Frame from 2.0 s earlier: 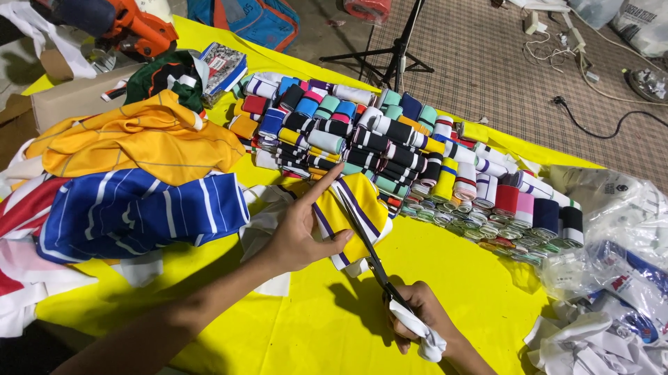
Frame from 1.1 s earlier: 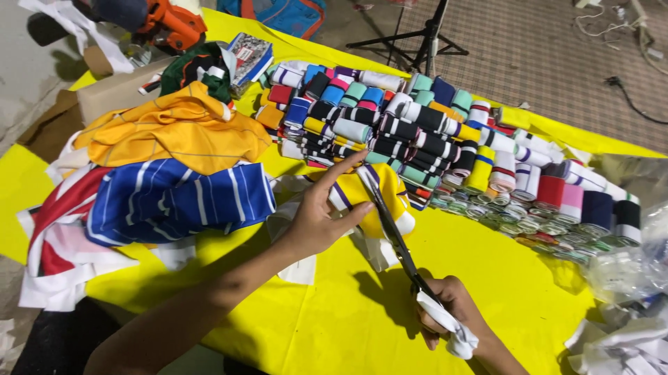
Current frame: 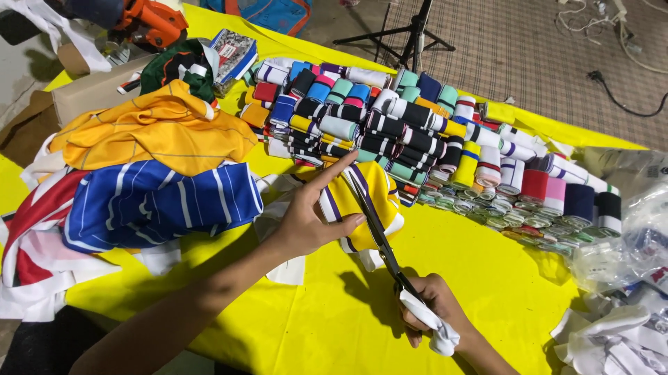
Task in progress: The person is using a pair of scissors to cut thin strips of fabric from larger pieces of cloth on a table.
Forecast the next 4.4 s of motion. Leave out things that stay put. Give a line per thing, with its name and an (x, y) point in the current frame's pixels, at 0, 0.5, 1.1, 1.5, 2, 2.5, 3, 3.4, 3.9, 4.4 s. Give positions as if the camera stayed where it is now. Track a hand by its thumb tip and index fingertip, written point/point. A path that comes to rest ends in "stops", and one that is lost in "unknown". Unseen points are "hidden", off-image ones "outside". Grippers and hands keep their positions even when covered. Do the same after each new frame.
left hand: (361, 217)/(357, 154) (360, 216)/(356, 151) (361, 217)/(357, 151) (361, 217)/(356, 152) (361, 219)/(357, 152) (358, 216)/(355, 151) (358, 209)/(358, 159) (358, 214)/(359, 158) (357, 214)/(357, 157) (353, 200)/(354, 154)
right hand: (396, 306)/(407, 314) (395, 300)/(408, 315) (410, 316)/(409, 317) (396, 303)/(404, 313) (395, 304)/(407, 314) (397, 304)/(407, 314) (407, 311)/(411, 317) (398, 306)/(407, 312) (395, 307)/(406, 313) (399, 301)/(410, 312)

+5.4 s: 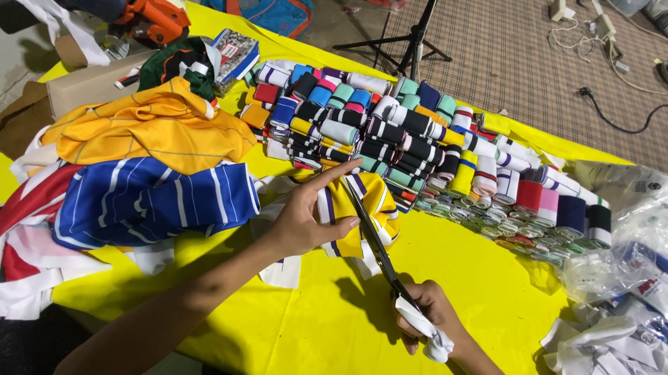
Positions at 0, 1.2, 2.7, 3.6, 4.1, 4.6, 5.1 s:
left hand: (356, 220)/(359, 162) (351, 199)/(352, 163) (361, 222)/(360, 164) (360, 221)/(360, 162) (360, 222)/(358, 163) (363, 222)/(360, 163) (355, 212)/(358, 165)

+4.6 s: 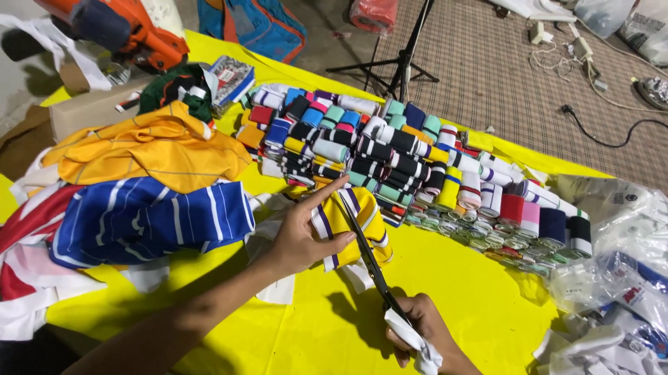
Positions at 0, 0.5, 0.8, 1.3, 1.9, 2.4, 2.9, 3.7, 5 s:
left hand: (353, 235)/(349, 178) (345, 226)/(348, 181) (344, 222)/(340, 173) (347, 231)/(347, 182) (351, 234)/(349, 177) (352, 236)/(346, 177) (352, 238)/(347, 176) (352, 241)/(346, 177) (346, 225)/(345, 173)
right hand: (377, 318)/(397, 336) (383, 316)/(395, 331) (384, 318)/(394, 331) (379, 319)/(392, 332) (380, 333)/(396, 336) (377, 323)/(399, 338) (379, 318)/(398, 334) (376, 320)/(399, 337) (382, 319)/(394, 333)

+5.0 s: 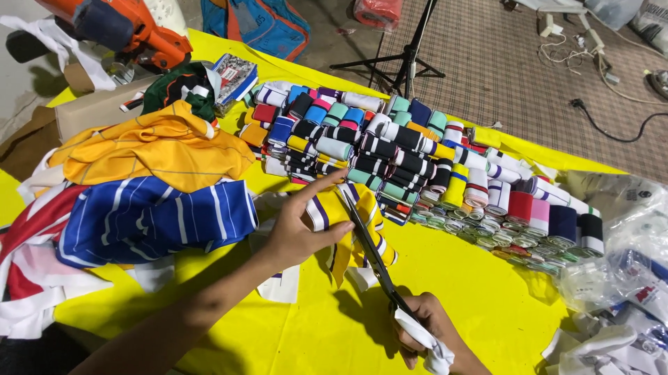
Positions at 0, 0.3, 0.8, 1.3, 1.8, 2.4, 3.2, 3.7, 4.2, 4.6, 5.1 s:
left hand: (350, 225)/(349, 173) (353, 233)/(353, 182) (358, 237)/(347, 174) (359, 239)/(348, 174) (360, 239)/(347, 173) (360, 242)/(349, 172) (348, 218)/(347, 176) (354, 234)/(353, 180) (355, 236)/(347, 176) (356, 237)/(346, 174) (357, 243)/(349, 173)

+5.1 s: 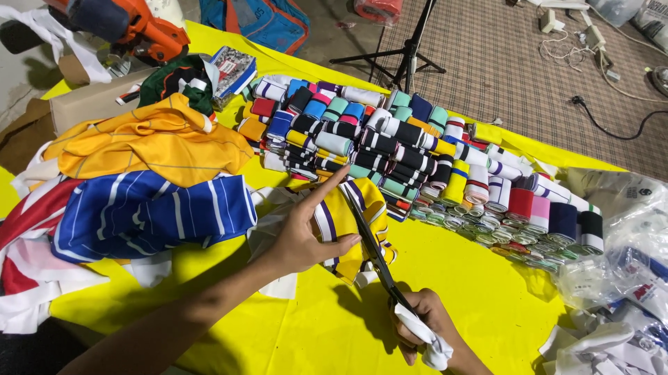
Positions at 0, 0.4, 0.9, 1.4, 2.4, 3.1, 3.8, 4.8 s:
left hand: (356, 238)/(349, 167) (356, 238)/(349, 168) (342, 209)/(339, 160) (348, 221)/(351, 175) (351, 224)/(356, 174) (351, 226)/(356, 174) (342, 208)/(337, 160) (350, 224)/(350, 173)

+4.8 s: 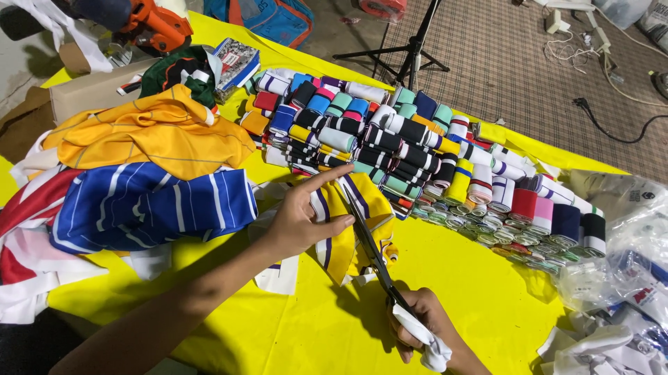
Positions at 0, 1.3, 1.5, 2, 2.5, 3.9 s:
left hand: (353, 220)/(354, 169) (355, 229)/(357, 170) (355, 229)/(356, 168) (356, 229)/(355, 166) (356, 229)/(355, 166) (346, 207)/(348, 164)

